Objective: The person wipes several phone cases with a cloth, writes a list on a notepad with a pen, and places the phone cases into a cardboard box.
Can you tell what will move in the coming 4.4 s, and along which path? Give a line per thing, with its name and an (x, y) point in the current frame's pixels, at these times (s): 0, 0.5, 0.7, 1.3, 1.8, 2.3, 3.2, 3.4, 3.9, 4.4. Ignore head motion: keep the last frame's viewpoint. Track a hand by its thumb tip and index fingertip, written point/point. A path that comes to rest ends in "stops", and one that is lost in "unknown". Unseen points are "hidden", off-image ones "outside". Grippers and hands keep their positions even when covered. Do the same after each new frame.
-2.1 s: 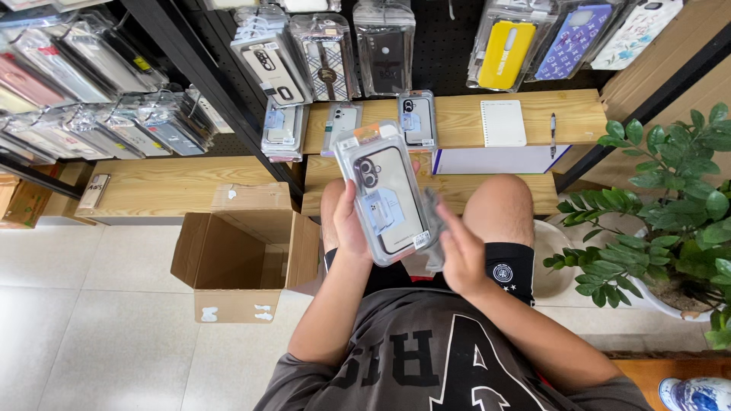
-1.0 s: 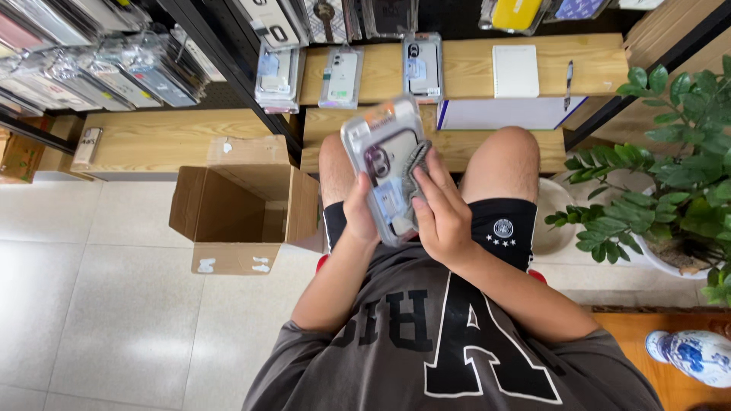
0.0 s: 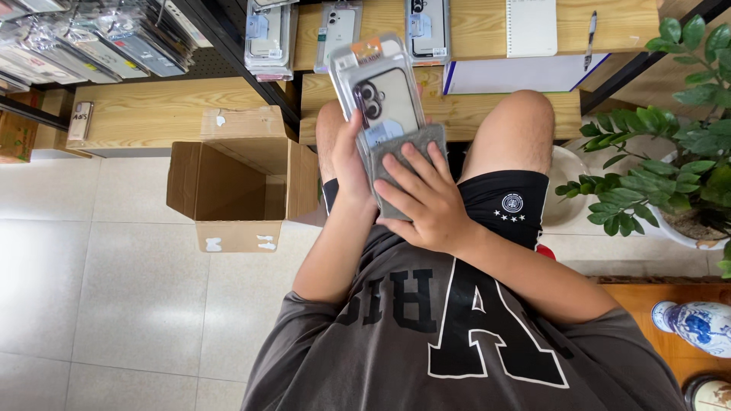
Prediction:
dark-rimmed phone cases in clear packaging: (382, 112) (369, 118) (363, 110) (384, 132) (395, 125) (426, 65) (427, 17) stops
gray cleaning cloth: (407, 169) (419, 170) (435, 170) (456, 181) (445, 194) (443, 147) (441, 98) (428, 100) (412, 88) (407, 86)
left hand: (350, 114)/(400, 92) (328, 98)/(374, 66) (320, 101)/(360, 58) (332, 133)/(363, 103) (363, 104)/(389, 99) (413, 58)/(408, 70) (419, 92)/(411, 93) (429, 91)/(427, 91) (408, 86)/(404, 86) (401, 78)/(395, 80)
right hand: (374, 220)/(374, 183) (419, 198)/(405, 196) (440, 180)/(429, 183) (464, 153)/(457, 157) (454, 154)/(438, 161) (450, 115)/(449, 120) (447, 69)/(456, 60) (436, 84)/(434, 73) (420, 86)/(421, 65) (416, 101)/(420, 78)

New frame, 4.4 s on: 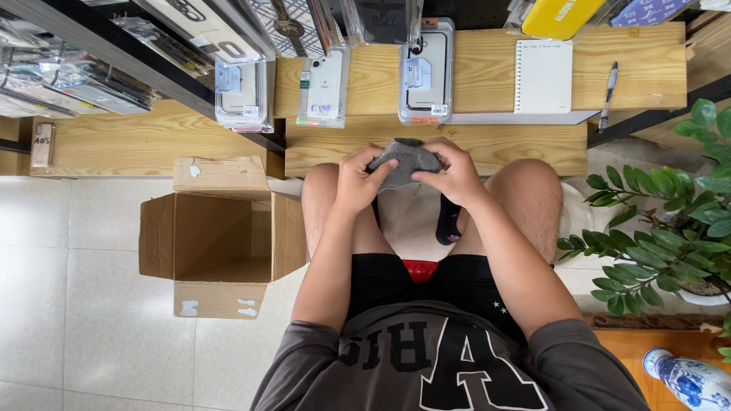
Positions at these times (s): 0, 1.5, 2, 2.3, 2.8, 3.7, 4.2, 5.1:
gray cleaning cloth: (403, 163) (442, 181) (441, 180) (440, 205) (442, 197) (392, 234) (399, 266) (381, 270)
white phone case in flat retail box: (324, 87) (329, 83) (382, 153) (395, 166) (379, 188) (378, 193) (363, 199) (349, 205)
left hand: (396, 160)/(389, 163) (323, 110)/(320, 115) (393, 199)/(377, 167) (391, 218)/(376, 165) (343, 196)/(397, 159) (389, 238)/(401, 199) (365, 230)/(354, 179) (347, 226)/(346, 174)
right hand: (412, 176)/(418, 150) (441, 161)/(446, 171) (431, 165)/(443, 172) (429, 179)/(439, 181) (422, 196)/(413, 195) (383, 282)/(378, 248) (405, 292)/(393, 248) (385, 288)/(371, 264)

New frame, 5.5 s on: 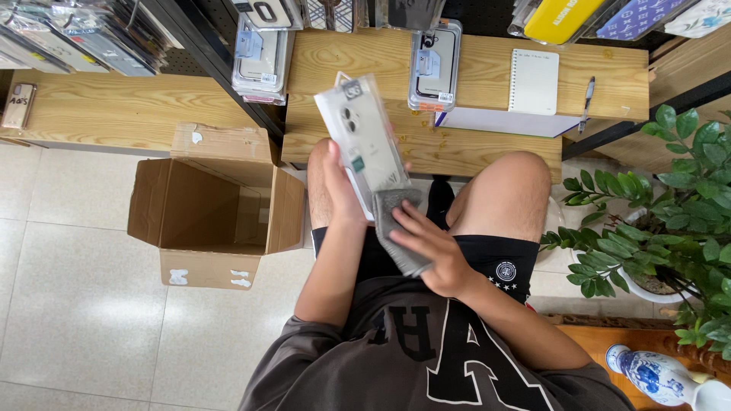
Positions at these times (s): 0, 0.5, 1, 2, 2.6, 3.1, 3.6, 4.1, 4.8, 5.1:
gray cleaning cloth: (399, 226) (463, 146) (426, 156) (460, 197) (433, 143) (428, 200) (438, 218) (460, 203) (457, 206) (463, 205)
white phone case in flat retail box: (364, 146) (409, 172) (396, 184) (391, 166) (404, 187) (397, 169) (375, 155) (358, 163) (378, 178) (412, 210)
left hand: (328, 141)/(378, 120) (370, 161)/(411, 144) (366, 156)/(423, 145) (358, 156)/(403, 130) (365, 176)/(419, 161) (352, 162)/(405, 147) (324, 154)/(376, 115) (305, 164)/(354, 115) (331, 186)/(387, 135) (400, 215)/(440, 165)
right hand: (408, 247)/(388, 234) (440, 201)/(443, 153) (381, 211)/(383, 158) (490, 193)/(471, 175) (426, 159)/(444, 109) (433, 191)/(446, 151) (450, 188)/(432, 169) (525, 185)/(465, 159) (483, 184)/(457, 170) (491, 189)/(471, 174)

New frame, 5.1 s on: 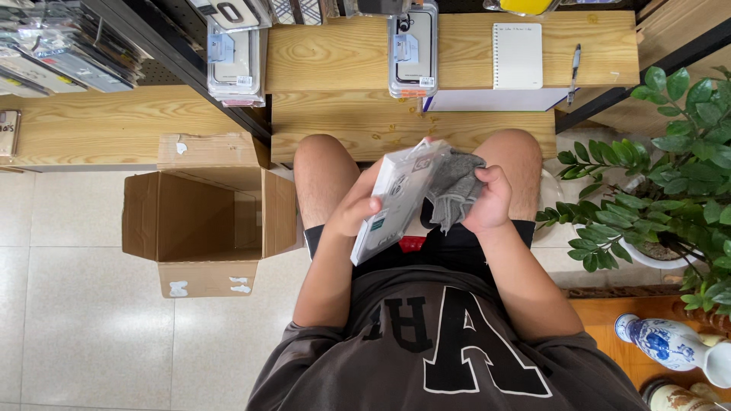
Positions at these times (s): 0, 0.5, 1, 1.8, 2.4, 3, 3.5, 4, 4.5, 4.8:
gray cleaning cloth: (453, 188) (436, 169) (431, 164) (425, 196) (479, 167) (444, 156) (451, 175) (450, 184) (424, 170) (430, 164)
white phone case in flat retail box: (396, 200) (354, 168) (335, 148) (365, 190) (423, 190) (422, 196) (401, 168) (382, 155) (374, 162) (373, 158)
left hand: (385, 207)/(422, 151) (328, 170)/(379, 131) (292, 169)/(310, 108) (401, 249)/(321, 180) (442, 233)/(432, 178) (442, 224)/(433, 177) (429, 191)/(413, 159) (421, 175)/(401, 135) (414, 185)/(407, 137) (411, 180)/(408, 138)
right hand: (480, 170)/(459, 157) (454, 182)/(445, 163) (441, 169)/(429, 150) (443, 193)/(424, 178) (500, 183)/(491, 138) (471, 181)/(452, 136) (464, 181)/(450, 136) (461, 194)/(447, 163) (437, 191)/(428, 156) (444, 183)/(432, 149)

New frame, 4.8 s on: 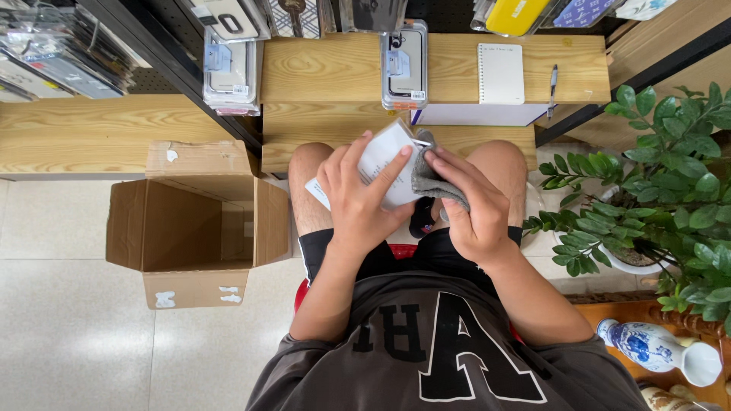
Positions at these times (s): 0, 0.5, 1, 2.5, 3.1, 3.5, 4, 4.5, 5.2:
gray cleaning cloth: (432, 175) (442, 162) (468, 167) (450, 170) (392, 194) (434, 185) (375, 207) (425, 205) (474, 166)
white phone case in flat retail box: (375, 169) (384, 174) (386, 171) (388, 184) (392, 211) (400, 208) (369, 180) (376, 164) (394, 183)
left hand: (410, 190)/(410, 150) (417, 193)/(421, 157) (415, 193)/(396, 153) (421, 188)/(375, 135) (386, 168)/(365, 135) (378, 166)/(377, 141) (359, 160)/(360, 144) (310, 158)/(296, 136) (361, 164)/(381, 124)
right hand: (446, 192)/(433, 161) (451, 162)/(436, 137) (504, 153)/(483, 144) (475, 174)/(461, 169) (400, 217)/(389, 193) (461, 184)/(447, 171) (385, 225)/(368, 206) (427, 211)/(421, 200) (502, 164)/(501, 142)

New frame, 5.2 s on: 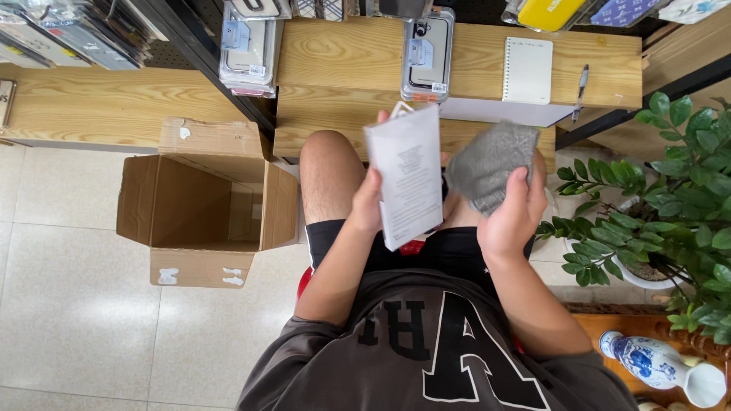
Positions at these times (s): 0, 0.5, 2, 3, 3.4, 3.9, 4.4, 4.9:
gray cleaning cloth: (491, 164) (420, 147) (410, 189) (418, 146) (423, 154) (412, 206) (455, 201) (426, 157)
white phone case in flat retail box: (407, 176) (415, 211) (404, 164) (415, 209) (403, 186) (384, 166) (380, 164) (400, 185)
left hand: (374, 154)/(399, 114) (350, 145)/(397, 109) (359, 157)/(403, 128) (380, 165)/(405, 129) (373, 167)/(406, 125) (338, 145)/(392, 122) (332, 146)/(385, 123) (359, 151)/(410, 131)
right hand: (521, 164)/(523, 142) (378, 199)/(381, 137) (379, 234)/(368, 199) (400, 205)/(388, 152) (394, 199)/(402, 150) (400, 240)/(395, 212) (480, 199)/(467, 193) (416, 195)/(418, 156)

